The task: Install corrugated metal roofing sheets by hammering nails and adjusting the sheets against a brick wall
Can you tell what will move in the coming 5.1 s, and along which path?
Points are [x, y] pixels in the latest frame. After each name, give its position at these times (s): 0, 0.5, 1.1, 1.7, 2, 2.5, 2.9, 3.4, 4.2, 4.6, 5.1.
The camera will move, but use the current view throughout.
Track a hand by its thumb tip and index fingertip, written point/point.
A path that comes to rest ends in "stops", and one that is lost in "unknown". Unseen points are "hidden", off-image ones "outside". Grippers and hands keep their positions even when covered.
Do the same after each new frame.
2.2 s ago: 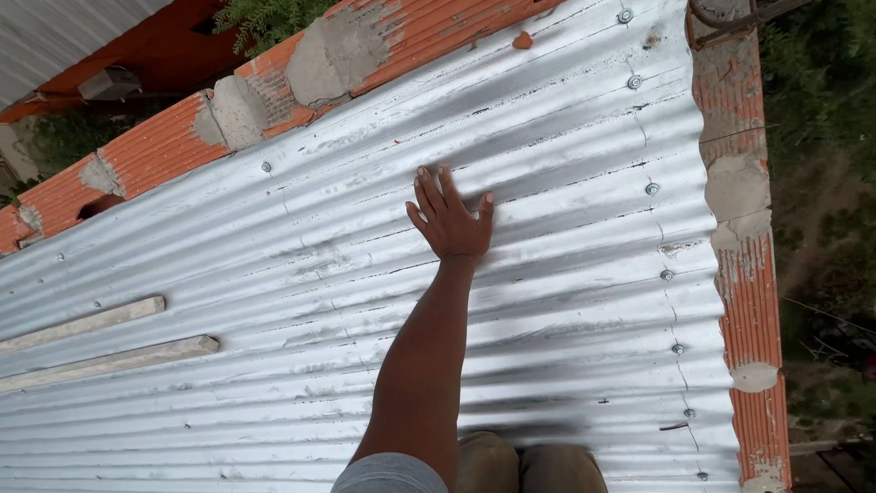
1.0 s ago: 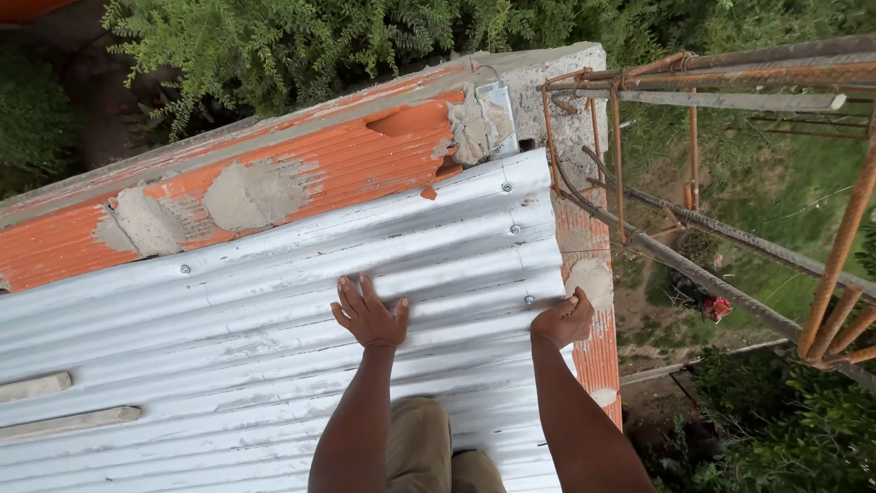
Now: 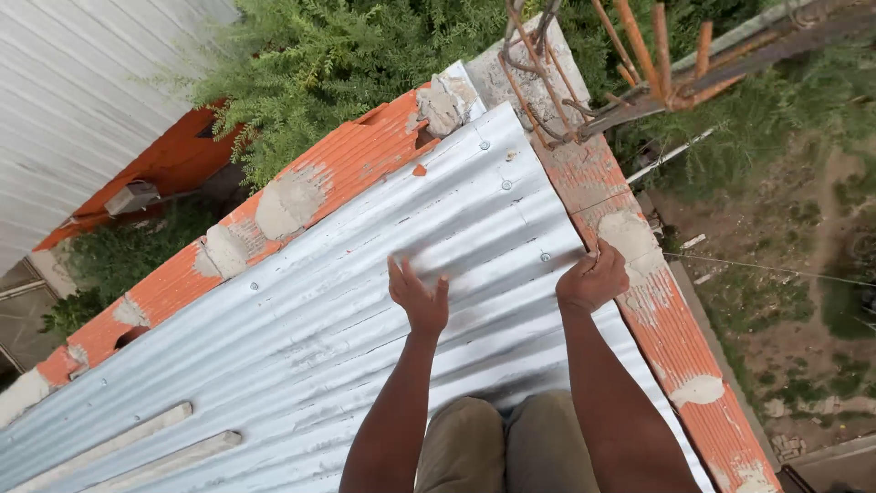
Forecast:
left hand: [455, 273]/[416, 253] [591, 212]/[579, 198] [604, 200]/[593, 195] [591, 209]/[579, 204] [588, 208]/[576, 206] [586, 205]/[578, 208] [584, 213]/[571, 212] [587, 211]/[572, 209] [588, 211]/[573, 209] [588, 210]/[573, 207] [594, 196]/[583, 201]
right hand: [594, 255]/[598, 241] [663, 239]/[665, 243] [663, 233]/[660, 237] [659, 236]/[656, 240] [661, 236]/[655, 240] [657, 237]/[654, 245] [655, 238]/[652, 248] [660, 234]/[659, 234] [657, 237]/[657, 247] stops

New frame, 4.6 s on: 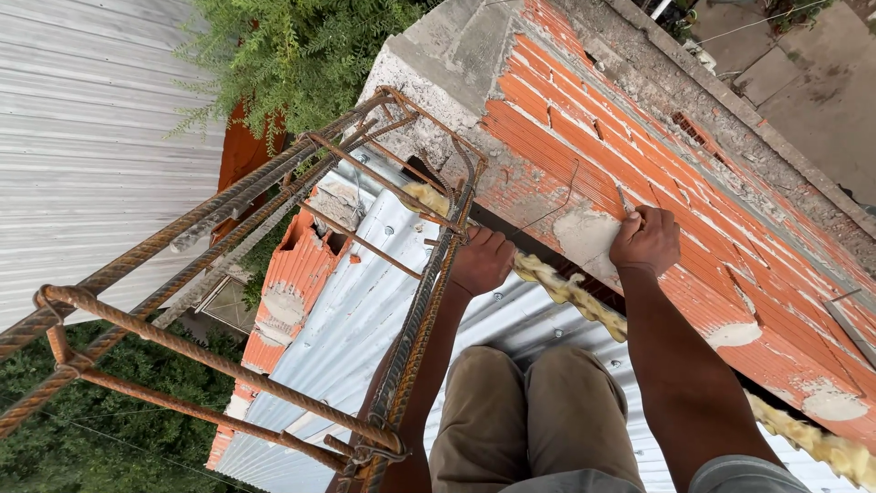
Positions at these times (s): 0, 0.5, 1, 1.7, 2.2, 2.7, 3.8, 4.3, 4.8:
left hand: [519, 253]/[507, 249] [515, 247]/[508, 251] [512, 242]/[512, 249] [469, 233]/[476, 240] [481, 238]/[493, 230] [486, 237]/[502, 225] [491, 234]/[513, 229] [478, 229]/[496, 228] [519, 248]/[504, 252]

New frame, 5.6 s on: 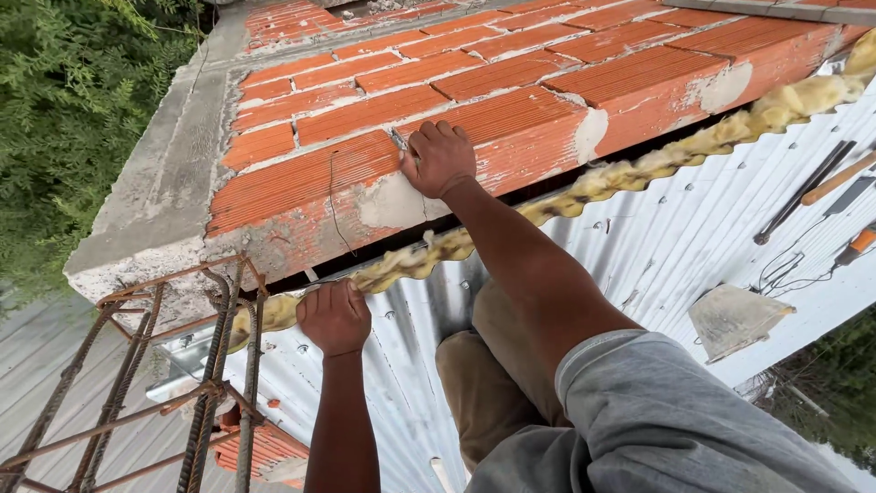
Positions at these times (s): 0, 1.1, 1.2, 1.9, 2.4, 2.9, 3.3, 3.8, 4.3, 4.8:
left hand: [350, 285]/[347, 286] [351, 283]/[348, 284] [349, 281]/[346, 283] [340, 277]/[337, 283] [343, 277]/[338, 278] [357, 297]/[344, 292] [245, 460]/[238, 461] [168, 457]/[195, 444] [183, 446]/[186, 448] [191, 437]/[189, 438]
right hand: [402, 154]/[418, 150] [401, 151]/[414, 140] [400, 149]/[413, 142] [401, 137]/[412, 133] [401, 135]/[415, 133] [404, 142]/[424, 139] [396, 139]/[414, 140] [410, 123]/[425, 137] [307, 270]/[316, 265] [280, 277]/[296, 278]

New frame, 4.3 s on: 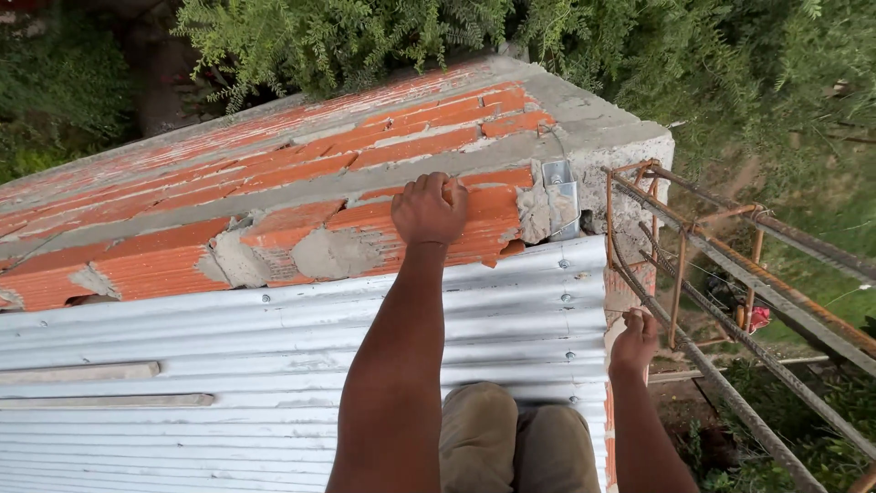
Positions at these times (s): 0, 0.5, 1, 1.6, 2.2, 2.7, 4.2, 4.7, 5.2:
left hand: [456, 188]/[446, 185] [457, 191]/[447, 184] [458, 192]/[446, 185] [457, 191]/[447, 184] [459, 192]/[448, 184] [459, 190]/[448, 183] [459, 194]/[453, 203] [493, 255]/[462, 224] [571, 403]/[526, 361]
right hand: [637, 314]/[627, 314] [620, 288]/[603, 291] [624, 290]/[602, 293] [624, 290]/[603, 292] [624, 289]/[603, 293] [626, 288]/[603, 292] [625, 334]/[635, 321] outside [597, 478]/[617, 480]

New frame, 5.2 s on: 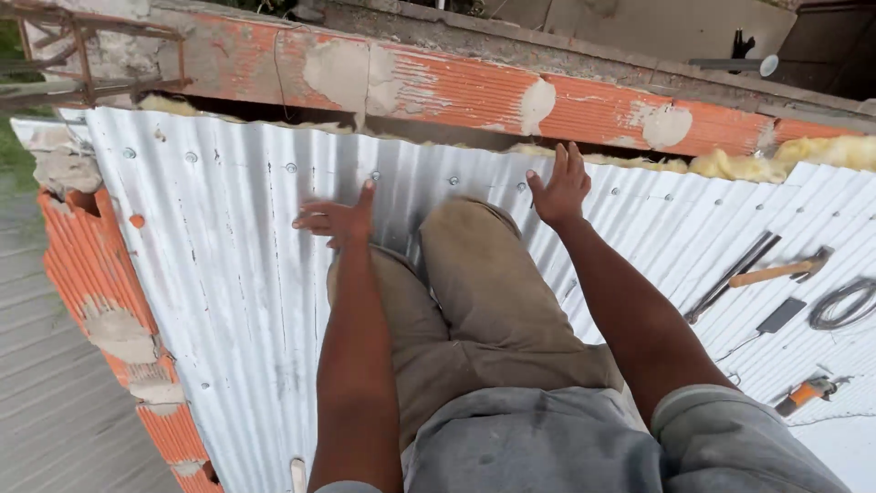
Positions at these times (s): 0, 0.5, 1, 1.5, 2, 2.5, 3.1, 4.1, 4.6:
right hand: [531, 178]/[559, 151] [501, 169]/[518, 152] [499, 210]/[526, 178] [489, 214]/[522, 176] [490, 214]/[523, 175] [501, 213]/[524, 177] [537, 238]/[541, 224] [474, 136]/[479, 135] [477, 134]/[484, 141]

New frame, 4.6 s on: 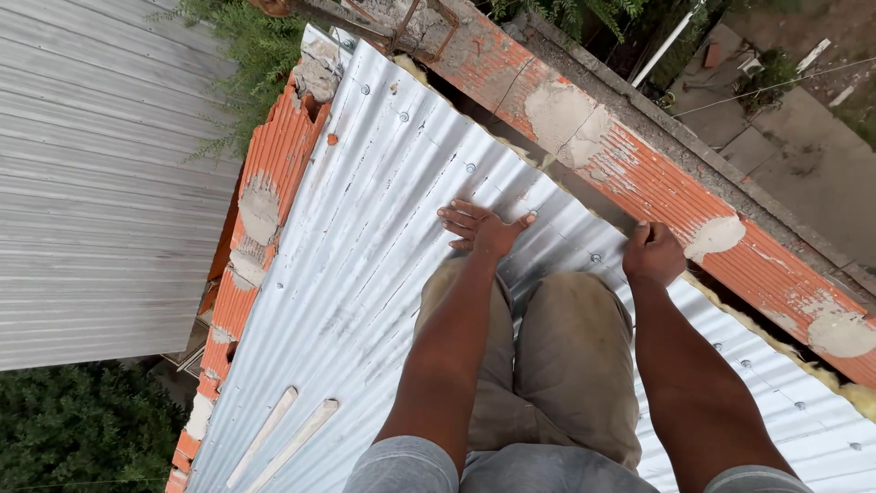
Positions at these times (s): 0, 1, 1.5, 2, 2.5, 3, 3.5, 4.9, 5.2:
left hand: [537, 214]/[456, 202] [524, 222]/[456, 197] [331, 129]/[320, 125] unknown
right hand: [643, 223]/[644, 233] [647, 219]/[647, 229] [646, 216]/[639, 229] [620, 176]/[611, 184] [323, 54]/[318, 27] [297, 38]/[300, 9] [290, 52]/[292, 9] [315, 26]/[334, 27] [314, 25]/[334, 29]

